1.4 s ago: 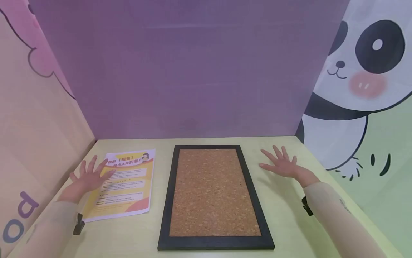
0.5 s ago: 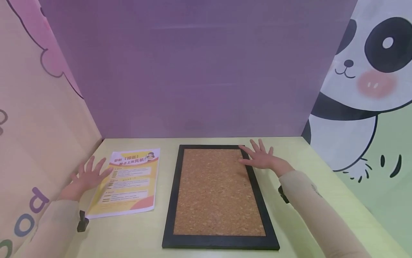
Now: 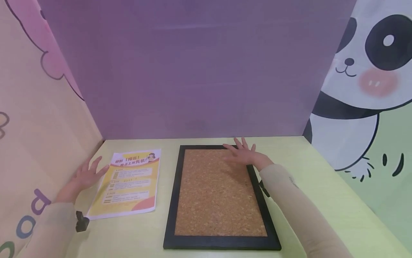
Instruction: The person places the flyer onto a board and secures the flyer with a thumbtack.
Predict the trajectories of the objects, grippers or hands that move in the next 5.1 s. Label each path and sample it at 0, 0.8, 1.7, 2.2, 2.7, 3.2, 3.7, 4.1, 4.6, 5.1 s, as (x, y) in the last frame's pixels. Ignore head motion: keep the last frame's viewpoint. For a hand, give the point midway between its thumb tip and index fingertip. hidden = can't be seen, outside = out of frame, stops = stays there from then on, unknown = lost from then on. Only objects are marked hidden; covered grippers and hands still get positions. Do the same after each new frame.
left hand: (116, 160) (117, 162) (119, 164) (120, 164) (120, 164) (121, 165) (123, 167) (124, 166) (124, 168) (124, 171)
right hand: (232, 150) (215, 152) (190, 158) (182, 162) (176, 162) (173, 164) (168, 167) (166, 169) stops

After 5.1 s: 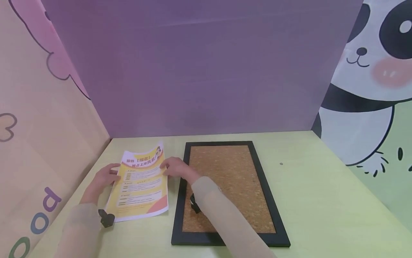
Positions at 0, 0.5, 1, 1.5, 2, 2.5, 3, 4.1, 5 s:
yellow printed flyer: (140, 182) (144, 179) (149, 175) (159, 171) (167, 170) (175, 172) (186, 171) (204, 173) (217, 178)
left hand: (131, 170) (134, 166) (138, 163) (145, 158) (152, 156) (160, 154) (170, 153) (187, 155) (199, 159)
right hand: (172, 169) (176, 163) (182, 159) (191, 154) (198, 154) (206, 156) (216, 155) (235, 158) (247, 164)

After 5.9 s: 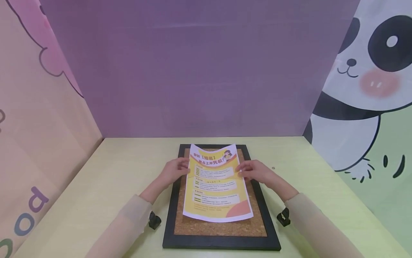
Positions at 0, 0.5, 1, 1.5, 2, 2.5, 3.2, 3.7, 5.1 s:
left hand: (198, 163) (198, 165) (198, 168) (198, 173) (200, 175) (202, 178) stops
right hand: (244, 171) (246, 173) (246, 175) (246, 177) (247, 177) (250, 175) (268, 161) (276, 161) (277, 167)

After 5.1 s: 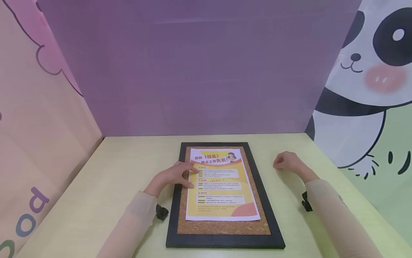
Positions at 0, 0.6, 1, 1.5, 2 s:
small metal thumbtack: (274, 166) (266, 160) (256, 158) (247, 154) (240, 155)
right hand: (280, 164) (271, 159) (264, 158) (255, 153) (248, 155)

